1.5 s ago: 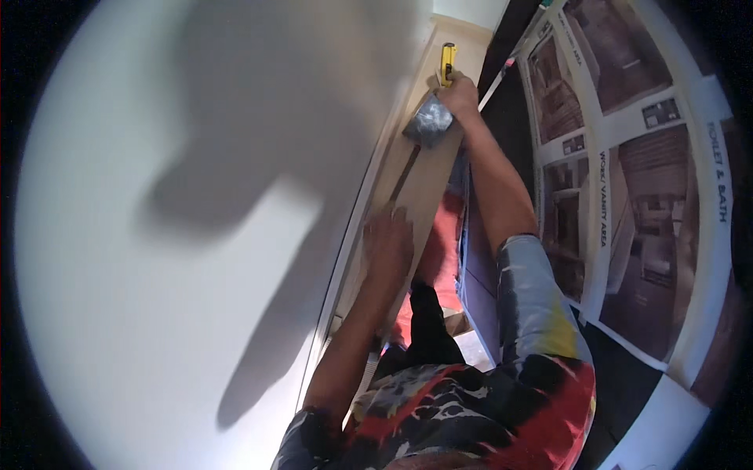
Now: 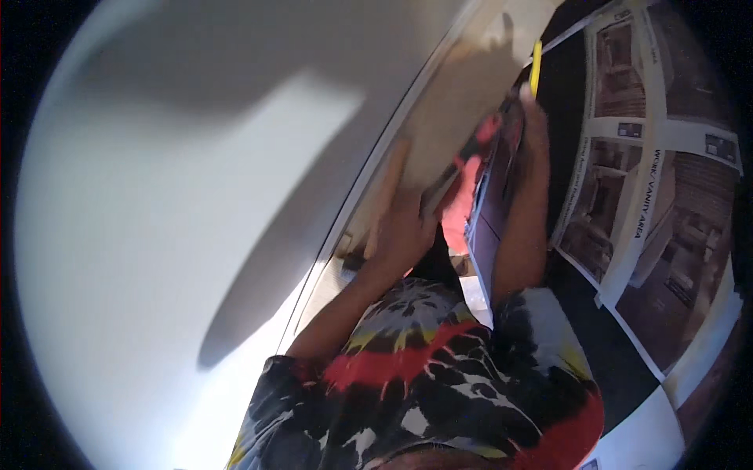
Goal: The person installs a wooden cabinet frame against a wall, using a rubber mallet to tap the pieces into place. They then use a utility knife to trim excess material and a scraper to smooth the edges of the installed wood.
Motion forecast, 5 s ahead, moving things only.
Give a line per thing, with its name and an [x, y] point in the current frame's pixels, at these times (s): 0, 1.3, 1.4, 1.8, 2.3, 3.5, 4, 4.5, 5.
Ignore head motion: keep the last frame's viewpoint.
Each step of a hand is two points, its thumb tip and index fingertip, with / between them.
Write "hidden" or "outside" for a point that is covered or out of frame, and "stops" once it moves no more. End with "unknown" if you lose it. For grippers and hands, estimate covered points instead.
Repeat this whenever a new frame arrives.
black rubber mallet with wooden handle: [379, 217] [346, 228] [324, 273] [295, 402] [345, 411] [342, 394] [338, 417] [322, 432] [294, 425]
metal file with red and black handle: [468, 153] [418, 225] [375, 277] [283, 396] [327, 412] [325, 394] [320, 416] [305, 429] [283, 422]
yellow utility knife: [535, 68] [414, 133] [374, 188] [302, 311] [279, 343] [281, 344] hidden hidden hidden
metal scraper blade: [513, 112] hidden hidden hidden [293, 333] [302, 324] stops
reddish-brown plywood block: hidden [276, 323] [276, 323] [276, 323] [276, 323] [327, 158] [287, 360] [275, 349] [275, 349]
left hand: [430, 210]/[417, 191] [363, 257]/[343, 238] [348, 300]/[329, 282] [301, 396]/[299, 393] [340, 400]/[345, 396] [338, 386]/[343, 383] [332, 409]/[336, 406] [322, 430]/[322, 430] [295, 424]/[296, 424]
right hand: [515, 91]/[507, 102] [381, 188]/[388, 175] [370, 216]/[376, 199] [320, 305]/[312, 289] [299, 322]/[289, 319] [387, 127]/[339, 116] [302, 332]/[279, 330] [298, 405]/[294, 397] [303, 420]/[300, 412]

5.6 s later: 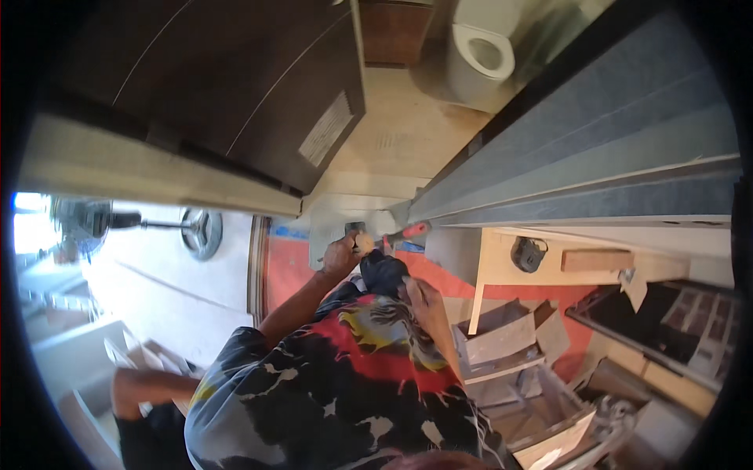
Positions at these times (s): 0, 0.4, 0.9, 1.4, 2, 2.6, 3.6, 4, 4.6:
black rubber mallet with wooden handle: [359, 239] [359, 227] [412, 257] [493, 244] [491, 242] [492, 261] [482, 303] [475, 309] [474, 306]
metal file with red and black handle: [394, 237] hidden hidden hidden hidden hidden hidden hidden [351, 176]
left hand: [366, 250]/[359, 236] [351, 232]/[358, 217] [327, 184]/[331, 180] [327, 169]/[321, 155] [330, 171]/[325, 164] [325, 171]/[321, 162] [328, 167]/[324, 159] [328, 164]/[324, 153] [334, 165]/[331, 157]
right hand: [410, 285]/[406, 283] [354, 222]/[353, 233] [389, 255]/[397, 256] [447, 254]/[466, 261] [450, 255]/[464, 259] [449, 267]/[458, 273] [447, 296]/[451, 307] [444, 305]/[443, 312] [443, 302]/[441, 311]

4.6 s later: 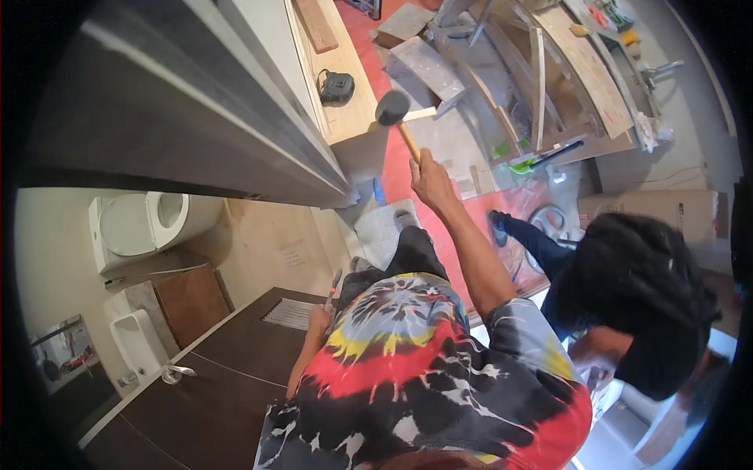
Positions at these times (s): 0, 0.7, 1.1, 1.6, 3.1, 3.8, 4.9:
black rubber mallet with wooden handle: [401, 127] [343, 146] [426, 106] [458, 67] [383, 7] outside [334, 70]
metal file with red and black handle: [333, 289] [374, 262] [380, 190] [351, 70] [357, 78] stops
reddish-brown plywood block: [315, 22] [315, 22] [315, 22] [315, 22] [312, 23] [346, 19] [408, 127]
left hand: [331, 306]/[325, 312] [384, 292]/[383, 300] [385, 228]/[379, 227] [356, 98]/[348, 99] [327, 35]/[310, 38] [374, 20]/[346, 27] [432, 105]/[427, 124]
right hand: [411, 159]/[420, 157] [387, 155]/[388, 148] [450, 135]/[453, 136] [468, 91]/[470, 98] [407, 14]/[413, 16] outside [354, 44]/[347, 51]

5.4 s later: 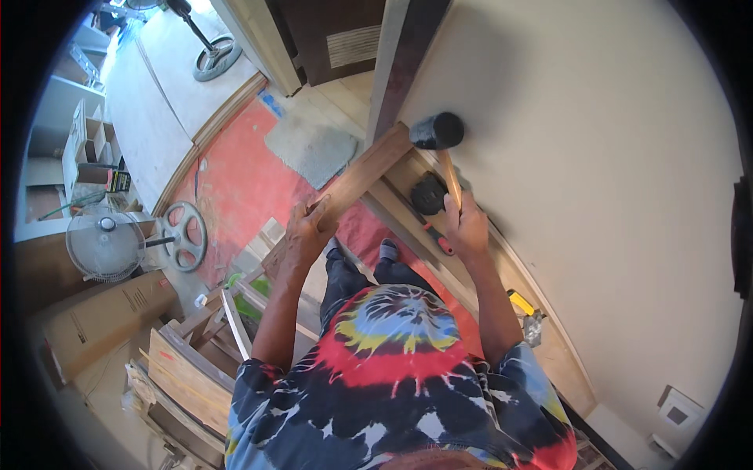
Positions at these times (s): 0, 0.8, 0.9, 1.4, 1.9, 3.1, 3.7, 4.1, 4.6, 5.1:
black rubber mallet with wooden handle: [442, 150] [406, 138] [409, 145] [443, 219] [438, 206] [435, 168] [427, 129] [422, 118] [410, 131] [407, 124]
reddish-brown plywood block: [344, 194] [340, 199] [339, 199] [340, 245] [356, 197] [347, 178] stops
left hand: [333, 226]/[328, 197] [335, 228]/[331, 200] [333, 229]/[328, 202] [326, 287]/[322, 268] [321, 240]/[320, 222] [320, 208]/[315, 199] [324, 204]/[321, 196] [325, 204]/[323, 196] [323, 203]/[321, 197] [321, 199]/[320, 191]
right hand: [447, 199]/[456, 205] [417, 179]/[428, 186] [420, 191]/[430, 197] [442, 257]/[446, 244] [441, 245]/[441, 242] [436, 214]/[442, 221] [435, 181]/[447, 188] [428, 172]/[439, 180] [422, 169]/[435, 175] [420, 171]/[430, 177]

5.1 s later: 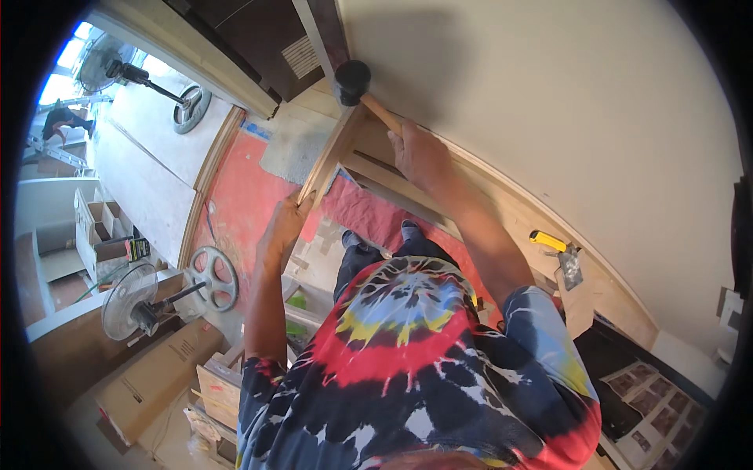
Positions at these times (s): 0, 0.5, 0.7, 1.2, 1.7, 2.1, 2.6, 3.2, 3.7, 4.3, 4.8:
black rubber mallet with wooden handle: [365, 96] [354, 102] [359, 96] [346, 112] [471, 201] [477, 201] stops
reddish-brown plywood block: [325, 164] [322, 171] [325, 169] [322, 170] [272, 264] [281, 253] [258, 265] [203, 243] [194, 196] [200, 151] [209, 140]
left hand: [313, 193]/[311, 188] [314, 195]/[312, 190] [317, 195]/[314, 191] [317, 199]/[313, 192] [294, 301]/[293, 297] [314, 300]/[308, 296] [290, 302]/[292, 297] [214, 276]/[220, 274] [197, 228]/[201, 229] [189, 174]/[192, 177] [193, 150]/[194, 161]
right hand: [393, 135]/[407, 138] [385, 132]/[397, 133] [386, 135]/[398, 137] [385, 144]/[397, 141] [494, 227]/[501, 216] [501, 223]/[509, 210] [470, 207]/[476, 184] [368, 126]/[384, 108] [385, 119]/[398, 112] [392, 142]/[402, 131] [389, 148]/[403, 136]

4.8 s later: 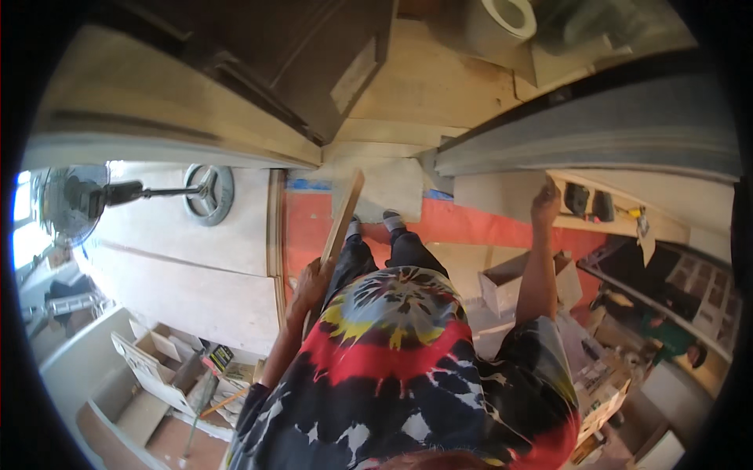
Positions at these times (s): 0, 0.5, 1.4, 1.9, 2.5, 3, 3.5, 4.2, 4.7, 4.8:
reddish-brown plywood block: [337, 241] [258, 280] [121, 285] [86, 283] [84, 245] [67, 189] [66, 158] [88, 88] [105, 52] [110, 45]
left hand: [328, 263]/[324, 272] [246, 274]/[263, 270] [185, 316]/[192, 315] [190, 343]/[198, 344] [114, 314]/[119, 314] [99, 271]/[104, 271] [80, 226]/[84, 226] [79, 177]/[80, 178] [86, 118]/[87, 117] [85, 104]/[87, 102]
right hand: [541, 190]/[546, 176] [308, 254]/[307, 247] [123, 277]/[134, 285] [87, 275]/[92, 290] [82, 241]/[87, 247] [65, 188]/[70, 194] [62, 159]/[69, 161] [80, 103]/[89, 98] [97, 70]/[104, 64] [102, 61]/[109, 55]

